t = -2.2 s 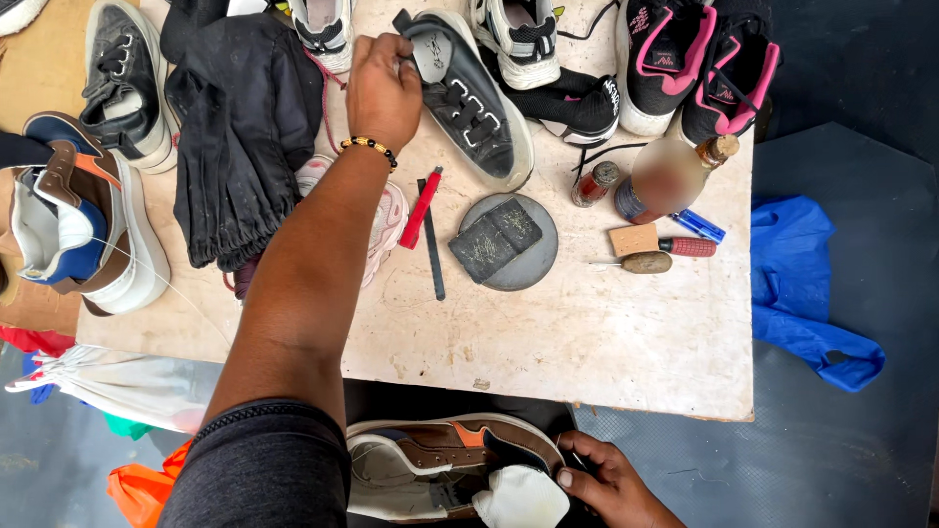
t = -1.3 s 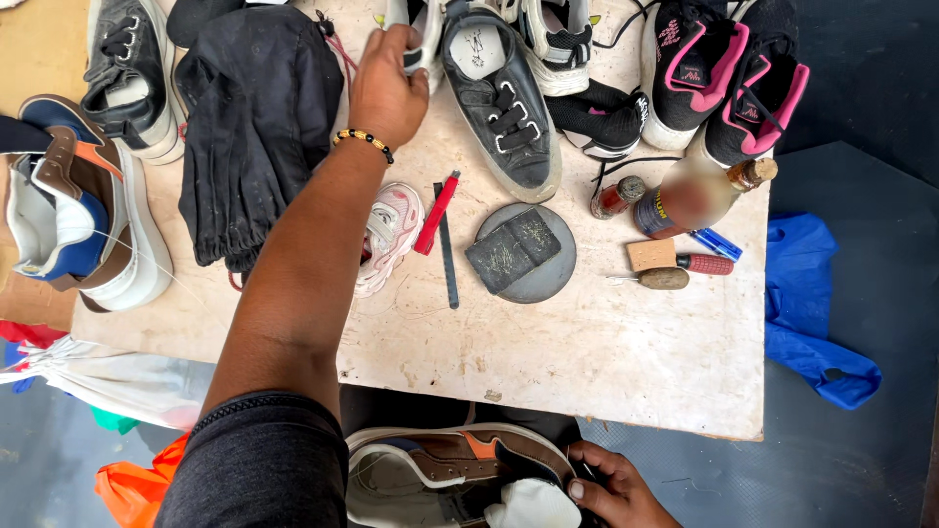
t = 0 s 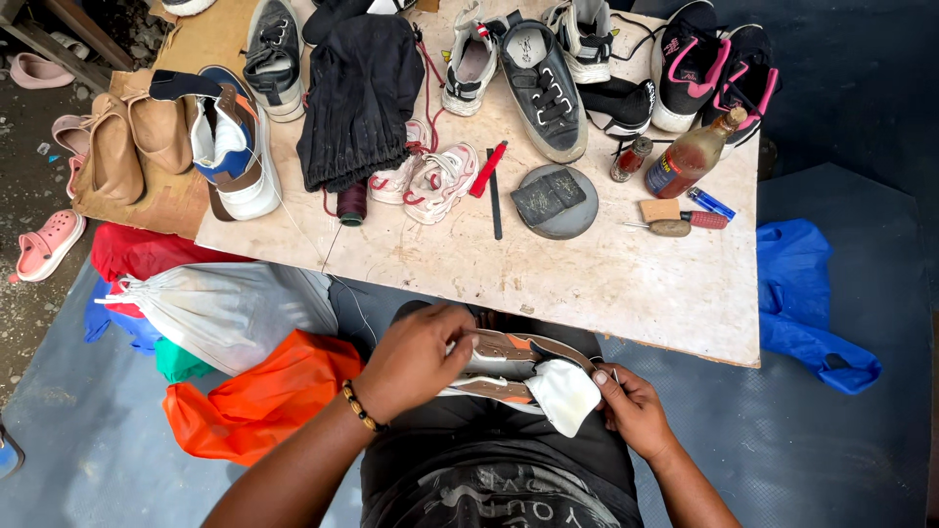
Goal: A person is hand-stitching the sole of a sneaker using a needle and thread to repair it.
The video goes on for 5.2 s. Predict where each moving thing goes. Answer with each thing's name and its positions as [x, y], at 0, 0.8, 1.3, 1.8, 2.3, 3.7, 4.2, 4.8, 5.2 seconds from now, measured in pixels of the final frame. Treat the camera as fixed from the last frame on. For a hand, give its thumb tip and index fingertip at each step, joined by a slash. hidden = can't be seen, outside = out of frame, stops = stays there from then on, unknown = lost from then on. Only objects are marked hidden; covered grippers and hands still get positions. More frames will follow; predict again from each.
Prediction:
brown, blue and orange sneaker with white tongue out: [506, 367] [484, 378] [483, 379] [487, 368] [493, 362] [494, 368] [488, 379] [485, 375] [495, 382]
stitching awl with wooden handle: hidden hidden hidden hidden hidden [613, 381] [611, 402] [637, 419] [623, 431]
black knit sneaker with white lettering: [340, 15] hidden hidden outside [638, 7] [655, 46] [655, 46] hidden hidden
right hand: [599, 375]/[587, 374] [587, 382]/[578, 384] [584, 385]/[580, 392] [585, 374]/[578, 379] [584, 365]/[578, 375] [598, 376]/[594, 403] [584, 402]/[580, 414] [647, 432]/[621, 415] [627, 441]/[605, 411]

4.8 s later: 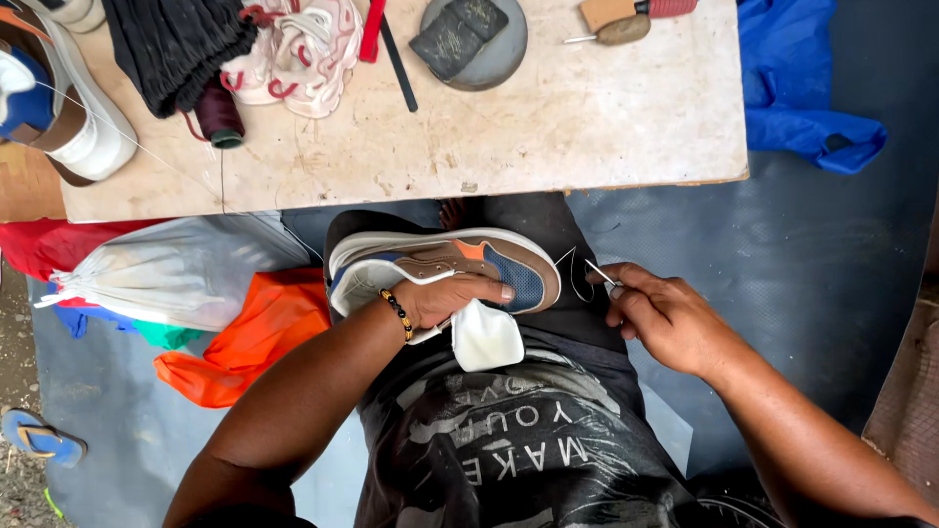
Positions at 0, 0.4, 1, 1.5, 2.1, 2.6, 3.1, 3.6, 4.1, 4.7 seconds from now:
brown, blue and orange sneaker with white tongue out: [445, 274] [448, 284] [449, 277] [449, 279] [450, 280] [448, 284] [442, 285] [446, 276] [449, 266] [460, 262]
stitching awl with wooden handle: [609, 282] [593, 300] [599, 293] [594, 293] [591, 291] [579, 288] [560, 287] [578, 269] [584, 261] [592, 258]
white stitching thread: [574, 273] [574, 273] [574, 273] [574, 273] [574, 273] [574, 273] [574, 273] [574, 273] [321, 262] [344, 300]
left hand: [506, 289]/[519, 287] [507, 292]/[528, 292] [512, 288]/[521, 288] [499, 287]/[521, 293] [502, 287]/[523, 291] [507, 299]/[522, 293] [513, 303]/[527, 287] [506, 291]/[510, 295] [343, 279]/[339, 268] [288, 321]/[284, 307]
right hand: [620, 293]/[593, 280] [599, 308]/[571, 283] [605, 302]/[581, 277] [606, 303]/[577, 280] [609, 301]/[581, 281] [600, 297]/[571, 284] [579, 298]/[563, 293] [575, 269]/[568, 271] [585, 271]/[570, 261] [592, 269]/[574, 258]

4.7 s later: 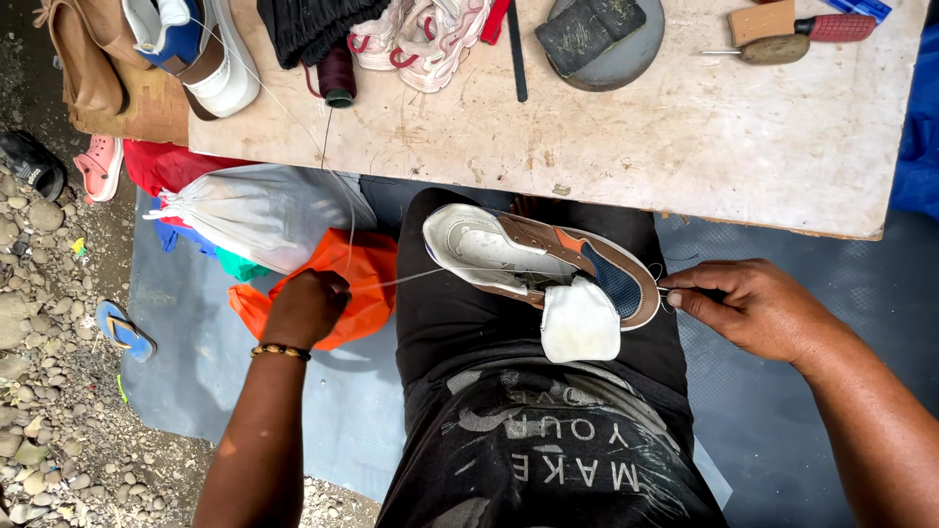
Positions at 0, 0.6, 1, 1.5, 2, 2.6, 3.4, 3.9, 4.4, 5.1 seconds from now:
stitching awl with wooden handle: [675, 289] [674, 292] [674, 293] [660, 294] [680, 302] [727, 283] [824, 271] [694, 286] [709, 290] [715, 292]
white stitching thread: [411, 277] [474, 309] [532, 270] [410, 219] [391, 209] [669, 287] [727, 271] [416, 231] [684, 285] [509, 269]
left hand: [356, 286]/[354, 272] [395, 331]/[405, 326] [503, 265]/[512, 265] [598, 281]/[607, 279] [567, 285]/[580, 285] [578, 285]/[588, 282] [561, 285]/[579, 266] [339, 222]/[324, 237] [437, 249]/[429, 215] [435, 264]/[426, 229]
right hand: [673, 300]/[655, 285] [671, 302]/[652, 287] [666, 293]/[656, 288] [665, 299]/[668, 303] [658, 305]/[684, 312] [715, 290]/[698, 307] [812, 262]/[778, 286] [652, 296]/[675, 308] [706, 292]/[692, 282] [721, 298]/[711, 287]

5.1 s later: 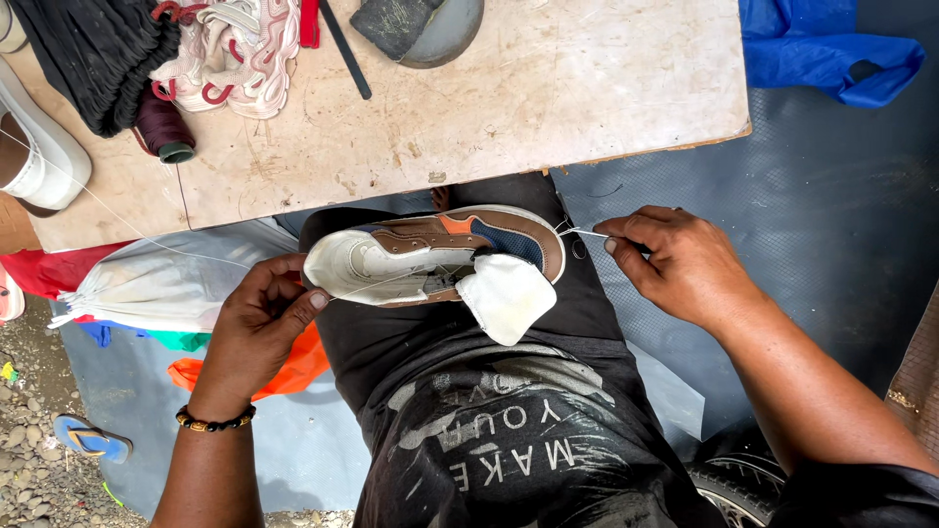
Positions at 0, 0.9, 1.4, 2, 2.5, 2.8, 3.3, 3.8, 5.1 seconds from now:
brown, blue and orange sneaker with white tongue out: [437, 260] [436, 255] [435, 255] [437, 257] [438, 256] [441, 256] [450, 267] [454, 272] [444, 279]
stitching awl with wooden handle: [603, 236] [778, 204] [658, 222] [581, 236] [685, 204] [617, 257] [601, 273] [605, 283] [570, 276]
white stitching thread: [396, 279] [617, 198] [585, 235] [570, 231] [587, 222] [574, 237] [576, 293] stops
left hand: [325, 296]/[307, 262] [288, 313]/[282, 334] [379, 282]/[397, 265] [356, 273]/[327, 300] [320, 270]/[324, 254] [461, 295]/[470, 256] [503, 275]/[519, 280] [492, 274]/[528, 283] [506, 285]/[531, 284]
right hand: [609, 241]/[598, 233] [831, 187]/[806, 116] [652, 220]/[648, 263] [545, 252]/[572, 250] [661, 187]/[639, 194] [582, 261]/[572, 239] [615, 291]/[588, 269] [620, 293]/[588, 267] [593, 284]/[567, 274]

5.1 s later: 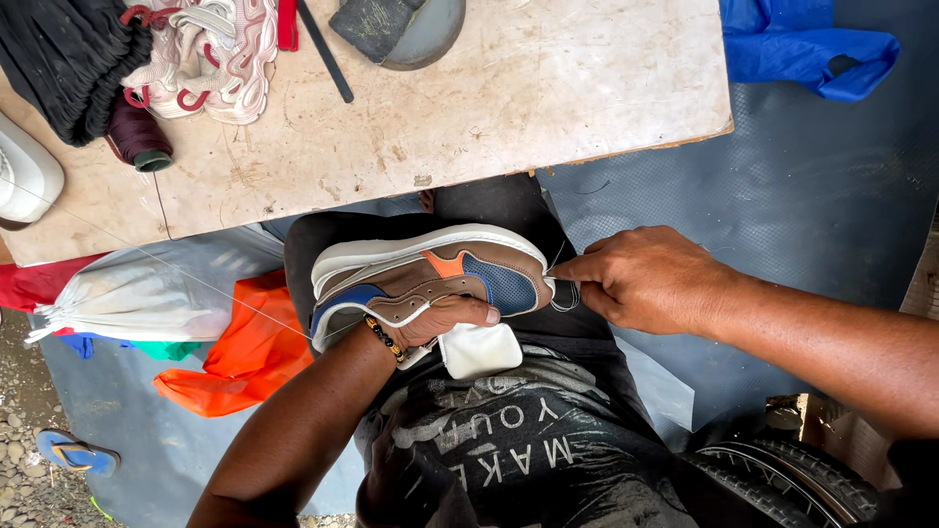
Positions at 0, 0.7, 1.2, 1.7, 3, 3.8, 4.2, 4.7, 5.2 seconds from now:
brown, blue and orange sneaker with white tongue out: [431, 285] [429, 286] [434, 266] [434, 266] [431, 267] [427, 266] [426, 267] [421, 267] [416, 266]
stitching awl with wooden handle: [558, 279] [554, 279] [572, 244] [573, 242] [559, 254] [604, 246] [716, 219] [569, 248] [569, 237]
white stitching thread: [563, 296] [563, 296] [366, 302] [338, 312] [268, 263] [559, 245] [609, 238] [398, 290] [331, 305]
left hand: [495, 290]/[519, 287] [502, 292]/[522, 286] [335, 304]/[334, 298] [347, 331]/[329, 304] [493, 259]/[507, 262] [491, 263]/[501, 269] [474, 277]/[474, 278] [352, 304]/[338, 314] [219, 328]/[220, 334]
right hand: [581, 286]/[555, 276] [567, 287]/[556, 283] [580, 252]/[556, 241] [585, 250]/[558, 241] [567, 260]/[563, 254] [564, 267]/[615, 267] [694, 217]/[694, 255] [531, 267]/[557, 272] [580, 244]/[560, 227]

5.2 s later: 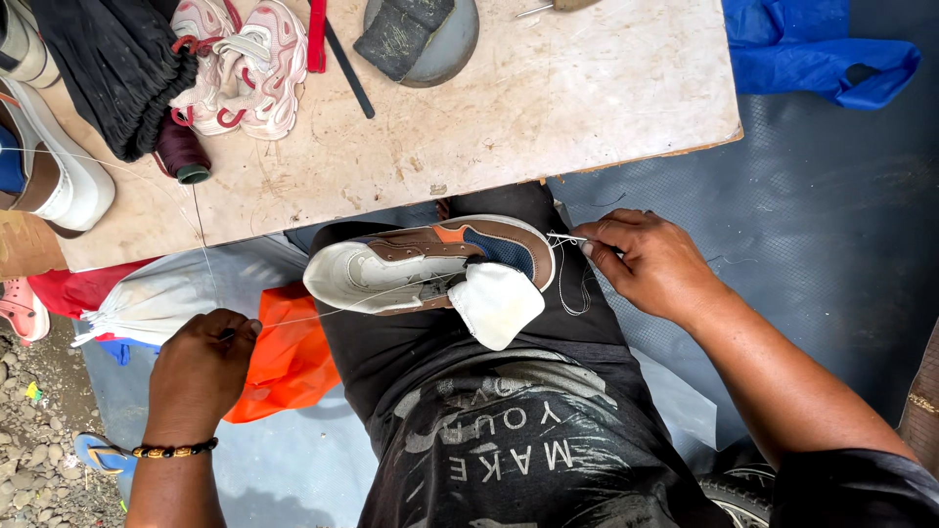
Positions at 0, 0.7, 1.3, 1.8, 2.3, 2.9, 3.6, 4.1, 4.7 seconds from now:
brown, blue and orange sneaker with white tongue out: [431, 267] [431, 267] [431, 267] [431, 267] [431, 267] [431, 267] [439, 267] [440, 267] [407, 278]
stitching awl with wooden handle: [581, 241] [589, 250] [590, 256] [590, 258] [587, 254] [712, 244] [574, 253] [629, 238] [604, 258]
white stitching thread: [352, 305] [378, 303] [370, 298] [370, 295] [372, 293] [389, 315] [408, 280] [570, 252] [566, 241]
left hand: [248, 327]/[249, 332] [339, 336]/[342, 331] [283, 324]/[290, 329] [282, 321]/[287, 326] [281, 321]/[285, 327] [276, 344]/[297, 350] [376, 286]/[350, 294] [333, 280]/[331, 288] [420, 441]/[413, 365]
right hand: [591, 247]/[572, 231] [597, 255]/[586, 246] [599, 267]/[583, 261] [590, 262]/[578, 255] [596, 260]/[591, 256] [687, 240]/[682, 183] [537, 271]/[565, 264] [591, 240]/[589, 245] [574, 266]/[573, 254]

